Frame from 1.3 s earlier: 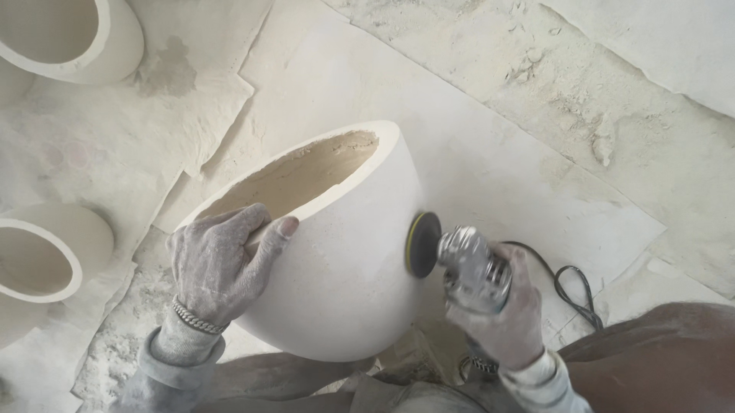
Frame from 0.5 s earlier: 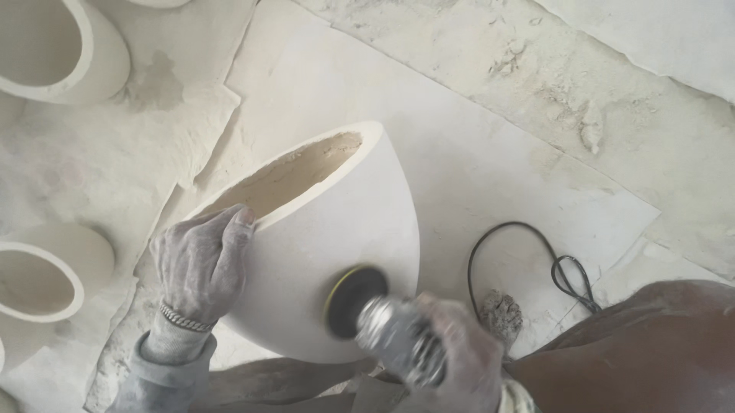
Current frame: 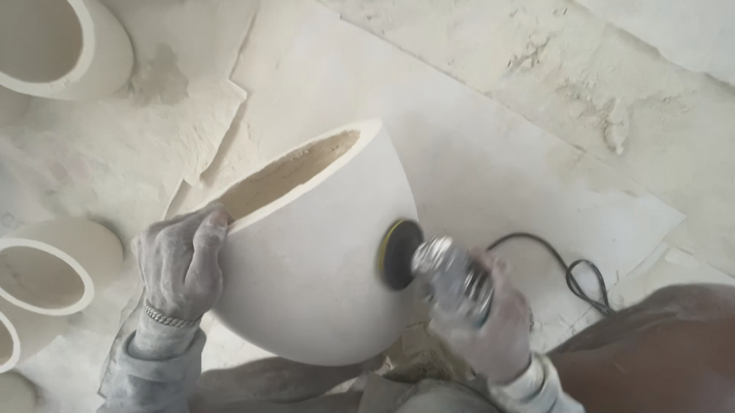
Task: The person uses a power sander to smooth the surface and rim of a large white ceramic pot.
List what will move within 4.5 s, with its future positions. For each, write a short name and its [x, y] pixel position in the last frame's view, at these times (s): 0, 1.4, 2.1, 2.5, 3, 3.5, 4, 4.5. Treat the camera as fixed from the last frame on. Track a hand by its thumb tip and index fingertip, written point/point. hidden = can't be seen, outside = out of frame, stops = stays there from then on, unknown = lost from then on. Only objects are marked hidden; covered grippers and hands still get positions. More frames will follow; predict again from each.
large white ceramic pot: [312, 250] [310, 248] [309, 252] [311, 250] [307, 252] [299, 269] [310, 273] [326, 264]
corded power sander: [451, 280] [418, 306] [452, 260] [439, 274] [465, 239] [480, 252] [461, 289] [426, 326]
left hand: [208, 216]/[215, 255] [169, 242]/[176, 255] [168, 238]/[193, 256] [166, 233]/[193, 252] [164, 234]/[193, 252] [190, 225]/[196, 253] [221, 234]/[209, 260] [248, 214]/[236, 243]
right hand: [435, 305]/[466, 257] [397, 324]/[438, 264] [432, 287]/[463, 229] [425, 305]/[457, 235] [451, 240]/[453, 215] [452, 274]/[488, 215] [443, 320]/[489, 257] [426, 333]/[469, 281]

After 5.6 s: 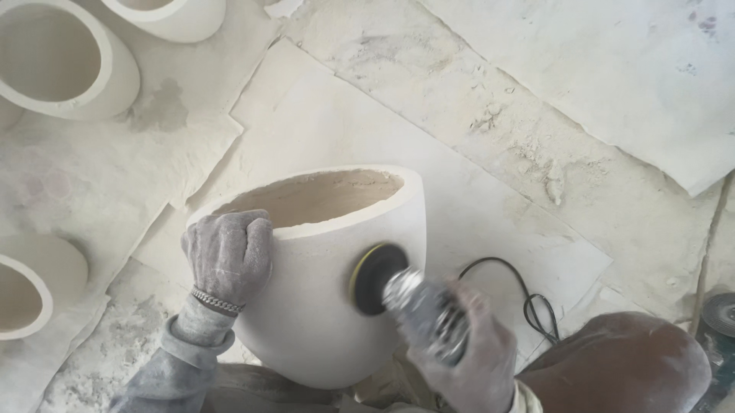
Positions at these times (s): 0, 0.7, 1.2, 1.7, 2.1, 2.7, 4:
large white ceramic pot: [322, 275] [322, 276] [309, 274] [308, 281] [298, 273] [293, 270] [296, 266]
corded power sander: [425, 313] [411, 324] [434, 292] [467, 280] [430, 289] [440, 272] [445, 253]
left hand: [248, 232]/[238, 254] [254, 235]/[259, 251] [234, 245]/[228, 269] [222, 238]/[228, 259] [193, 241]/[193, 262] [189, 234]/[187, 256] [196, 230]/[198, 253]
right hand: [416, 324]/[463, 277] [405, 330]/[452, 276] [413, 321]/[462, 267] [442, 297]/[482, 250] [404, 313]/[441, 260] [414, 306]/[448, 255] [420, 281]/[454, 234]

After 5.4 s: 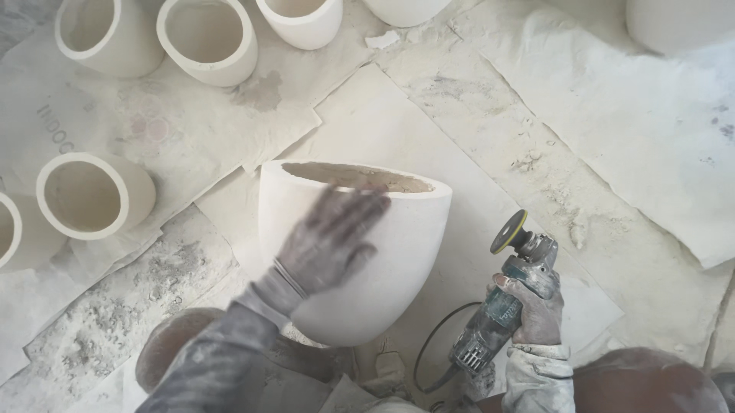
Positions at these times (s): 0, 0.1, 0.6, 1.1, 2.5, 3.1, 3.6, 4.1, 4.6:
large white ceramic pot: [354, 252] [350, 249] [346, 252] [360, 240] [374, 246] [396, 253] [395, 249] stops
corded power sander: [511, 293] [512, 296] [507, 305] [503, 297] [509, 293] [542, 309] [512, 296] [516, 286] [516, 278]
left hand: [378, 255]/[390, 206] [395, 319]/[409, 270] [311, 171]/[306, 157] [324, 128]/[320, 157] [354, 146]/[338, 181] [379, 144]/[370, 173] [363, 151]/[350, 180] stops
right hand: [497, 277]/[523, 266] [501, 279]/[520, 267] [508, 284]/[513, 263] [501, 279]/[509, 256] [488, 280]/[518, 261] [511, 301]/[566, 282] [482, 307]/[531, 277] [488, 298]/[532, 270] [483, 290]/[533, 260]

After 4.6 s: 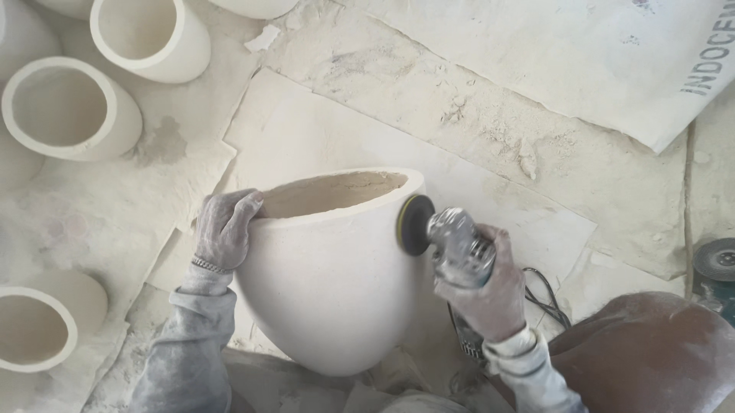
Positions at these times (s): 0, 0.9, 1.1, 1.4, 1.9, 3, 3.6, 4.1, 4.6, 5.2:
large white ceramic pot: [328, 271] [332, 268] [335, 271] [341, 271] [344, 268] [269, 293] [270, 296] [274, 293] [278, 292] [288, 240]
corded power sander: [462, 255] [418, 283] [440, 275] [460, 267] [487, 253] [477, 255] [485, 254] [481, 253] [482, 252] [479, 243]
left hand: [253, 195]/[254, 224] [256, 220]/[274, 231] [261, 222]/[280, 233] [273, 219]/[279, 237] [273, 217]/[271, 236] [256, 282]/[209, 241] [334, 275]/[334, 234] [344, 293]/[354, 246] [349, 230]/[309, 214] [270, 142]/[231, 160]
right hand: [435, 278]/[471, 230] [415, 302]/[448, 246] [429, 299]/[463, 245] [438, 294]/[476, 244] [457, 274]/[498, 229] [457, 241]/[488, 218] [465, 244]/[497, 224] [462, 239]/[496, 220] [460, 238]/[495, 219] [451, 234]/[487, 209]

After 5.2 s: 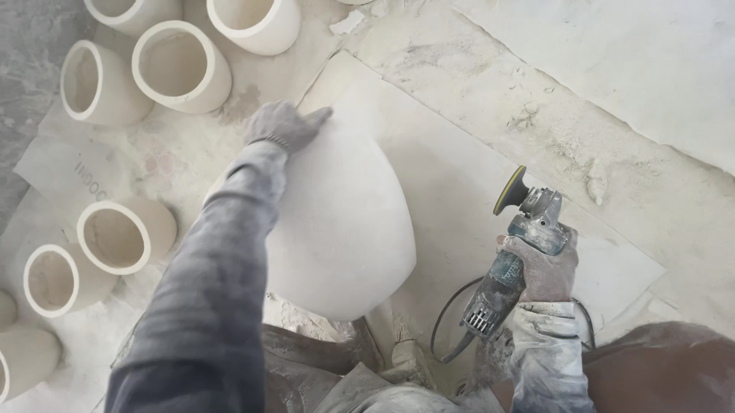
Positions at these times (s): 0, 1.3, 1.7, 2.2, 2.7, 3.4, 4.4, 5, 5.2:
large white ceramic pot: [331, 212] [304, 266] [306, 247] [314, 240] [311, 226] [297, 220] [296, 227] [295, 222] [300, 221]
corded power sander: [517, 255] [453, 259] [461, 260] [427, 269] [454, 280] [410, 313] [439, 290] [441, 285] [387, 326]
left hand: [332, 118]/[296, 130] [254, 202]/[239, 233] [251, 171]/[237, 209] [243, 158]/[241, 205] [224, 149]/[227, 183] [205, 150]/[196, 183] [203, 154]/[192, 191] stops
right hand: [489, 239]/[534, 222] [428, 263]/[465, 222] [436, 268]/[476, 227] [413, 296]/[439, 243] [432, 297]/[466, 251] [404, 331]/[428, 287] [418, 312]/[440, 271] [421, 302]/[441, 269] [383, 335]/[412, 290]

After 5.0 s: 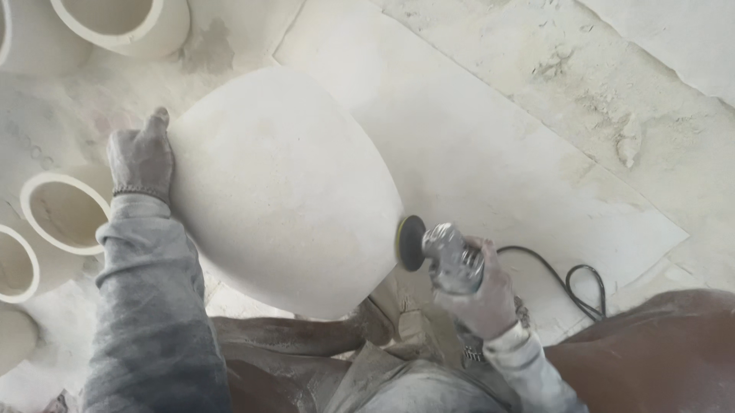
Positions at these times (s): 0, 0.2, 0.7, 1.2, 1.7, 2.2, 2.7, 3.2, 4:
corded power sander: [455, 264] [398, 315] [435, 278] [454, 250] [458, 243] [435, 255] [395, 288] [418, 266] [391, 292]
left hand: [159, 111]/[148, 160] [164, 111]/[151, 159] [167, 111]/[154, 163] [167, 112]/[150, 164] [168, 110]/[149, 163] [167, 111]/[149, 164] [165, 109]/[148, 165] [166, 114]/[151, 171] [156, 139]/[146, 195]
right hand: [432, 283]/[454, 246] [395, 324]/[426, 275] [421, 303]/[446, 254] [437, 276]/[458, 229] [439, 263]/[460, 219] [417, 279]/[442, 229] [396, 298]/[414, 245] [407, 285]/[432, 234] [387, 307]/[408, 251]

